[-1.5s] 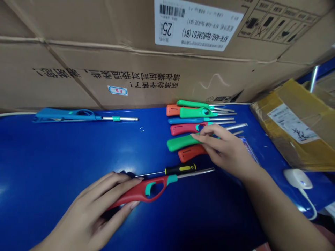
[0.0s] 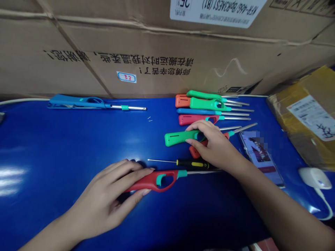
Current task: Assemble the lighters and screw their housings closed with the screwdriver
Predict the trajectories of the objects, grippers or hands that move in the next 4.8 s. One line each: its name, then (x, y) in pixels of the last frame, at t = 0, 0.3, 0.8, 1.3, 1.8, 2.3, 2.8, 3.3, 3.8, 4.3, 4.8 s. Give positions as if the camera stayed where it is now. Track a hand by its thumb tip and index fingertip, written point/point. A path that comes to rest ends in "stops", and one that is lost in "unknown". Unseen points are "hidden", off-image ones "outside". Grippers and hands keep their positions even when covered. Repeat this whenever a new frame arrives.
red utility lighter: (157, 181) (158, 181) (171, 177) (221, 147) (232, 134) (198, 178) stops
green utility lighter: (188, 137) (188, 137) (259, 106) (214, 125) (219, 163) (172, 201) (178, 197) (178, 193) (177, 192) (179, 194) (181, 200)
black and yellow screwdriver: (182, 163) (182, 163) (182, 163) (182, 163) (182, 163) (181, 159) (180, 154) (178, 140) (174, 135) (184, 129) (200, 153)
tiny silver screw: (150, 117) (150, 117) (150, 117) (150, 117) (150, 117) (150, 117) (150, 117) (150, 117) (150, 117) (151, 106) (153, 156)
left hand: (142, 188)/(152, 172) (141, 188)/(152, 172) (151, 181)/(161, 163) (215, 154)/(220, 130) (210, 142)/(210, 127) (174, 194)/(175, 179) (159, 213)/(166, 198) (159, 209)/(165, 193) (161, 209)/(164, 193) (165, 222)/(166, 193) (157, 205)/(158, 178)
right hand: (188, 139)/(187, 134) (188, 140)/(185, 131) (248, 120)/(249, 105) (224, 134)/(210, 123) (216, 178)/(209, 164) (171, 207)/(169, 188) (189, 169)/(194, 167) (182, 155)/(188, 156) (175, 148)/(182, 148) (195, 146)/(194, 147) (218, 162)/(217, 164)

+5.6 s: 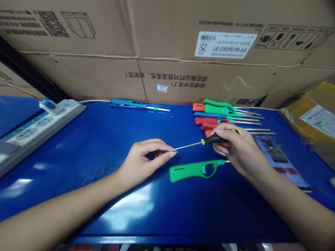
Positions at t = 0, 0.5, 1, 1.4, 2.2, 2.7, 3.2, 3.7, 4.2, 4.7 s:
black and yellow screwdriver: (207, 141) (210, 142) (210, 143) (209, 145) (205, 150) (219, 140) (212, 132) (204, 162) (202, 162) (198, 164)
tiny silver screw: (174, 151) (173, 152) (173, 153) (173, 154) (172, 156) (177, 150) (170, 160) (171, 176) (172, 178) hidden
left hand: (175, 154)/(176, 154) (175, 156)/(176, 157) (173, 157)/(176, 156) (173, 157)/(175, 157) (170, 158)/(172, 158) (181, 174)/(178, 141) (175, 182)/(181, 164) (181, 183)/(185, 167) stops
right hand: (214, 130)/(216, 135) (216, 131)/(218, 137) (216, 132)/(219, 137) (214, 134)/(216, 139) (207, 142)/(210, 147) (231, 125)/(225, 135) (220, 112)/(223, 112) (204, 144)/(208, 151) (201, 144)/(205, 150) (196, 150)/(200, 155)

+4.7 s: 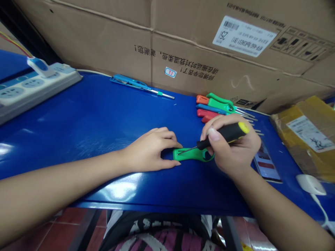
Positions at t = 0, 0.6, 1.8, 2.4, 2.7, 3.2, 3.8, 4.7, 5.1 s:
green utility lighter: (195, 154) (195, 154) (196, 154) (193, 155) (196, 154) (187, 154) (195, 155) (190, 155) (185, 154)
black and yellow screwdriver: (207, 143) (202, 139) (201, 139) (209, 146) (205, 140) (207, 145) (207, 143) (204, 144) (205, 147)
right hand: (208, 131)/(211, 135) (204, 138)/(205, 111) (207, 140)/(195, 105) (199, 144)/(199, 128) (211, 140)/(203, 106) (199, 153)/(202, 136) (215, 149)/(198, 127) (206, 151)/(196, 128) (203, 153)/(194, 131)

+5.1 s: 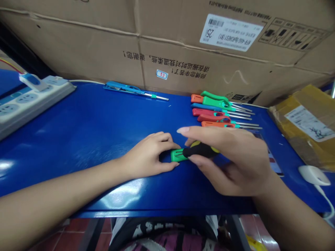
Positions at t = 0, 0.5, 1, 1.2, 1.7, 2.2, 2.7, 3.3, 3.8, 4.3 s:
green utility lighter: (182, 155) (182, 155) (190, 155) (191, 155) (184, 154) (193, 155) (189, 156) (188, 156) (177, 152) (190, 128)
black and yellow screwdriver: (194, 150) (198, 148) (196, 142) (197, 142) (201, 148) (198, 144) (197, 145) (201, 144) (192, 159) (213, 137)
left hand: (177, 162)/(182, 152) (178, 163)/(180, 153) (178, 163)/(181, 153) (178, 163)/(181, 153) (178, 162)/(182, 151) (178, 163)/(181, 153) (178, 162)/(181, 154) (177, 162)/(178, 154) (169, 160)/(162, 151) (176, 137)/(167, 133)
right hand: (193, 155)/(182, 134) (190, 150)/(189, 134) (194, 147)/(186, 119) (193, 146)/(187, 125) (194, 149)/(191, 140) (203, 148)/(186, 127) (195, 148)/(185, 128) (188, 146)/(188, 134) (198, 160)/(198, 151) (206, 150)/(208, 135)

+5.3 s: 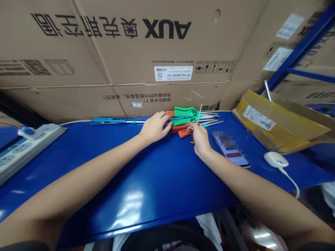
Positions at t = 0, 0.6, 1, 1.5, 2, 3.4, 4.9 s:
black and yellow screwdriver: hidden (186, 128) (179, 137) (175, 139) (167, 136) stops
blue lighter housing, lower half: (108, 123) (105, 131) (102, 138) (129, 153) (151, 163) (154, 167) (148, 176)
blue lighter housing, upper half: (108, 119) (116, 130) (121, 138) (129, 149) (151, 157) (151, 150) (152, 150)
lighter fuel tank and nozzle assembly: hidden hidden hidden (155, 160) hidden (148, 168) (151, 169)
left hand: (171, 123)/(171, 121) (124, 131)/(124, 129) (140, 154)/(142, 150) (121, 157)/(128, 145) (146, 167)/(151, 156) (142, 174)/(142, 169) (146, 172)/(143, 172)

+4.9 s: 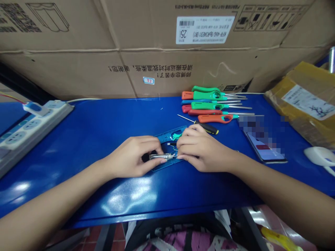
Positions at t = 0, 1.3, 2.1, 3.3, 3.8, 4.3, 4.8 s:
blue lighter housing, lower half: (166, 163) (172, 165) (172, 165) (172, 165) (172, 165) (172, 165) (169, 156)
lighter fuel tank and nozzle assembly: (170, 156) (176, 146) (175, 149) (175, 149) (176, 149) (175, 139) (176, 152)
teal lighter trigger: (176, 137) (176, 137) (176, 139) (184, 138) stops
left hand: (164, 159)/(160, 159) (160, 170)/(162, 162) (157, 142)/(162, 141) (155, 138)/(158, 135) (160, 149)/(160, 149) (163, 167)/(162, 153) (158, 162)/(156, 154)
right hand: (179, 155)/(184, 159) (201, 146)/(197, 143) (184, 136)/(183, 138) (190, 138)/(190, 140) (194, 150)/(196, 150) (196, 142)/(191, 139) (198, 154)/(196, 153)

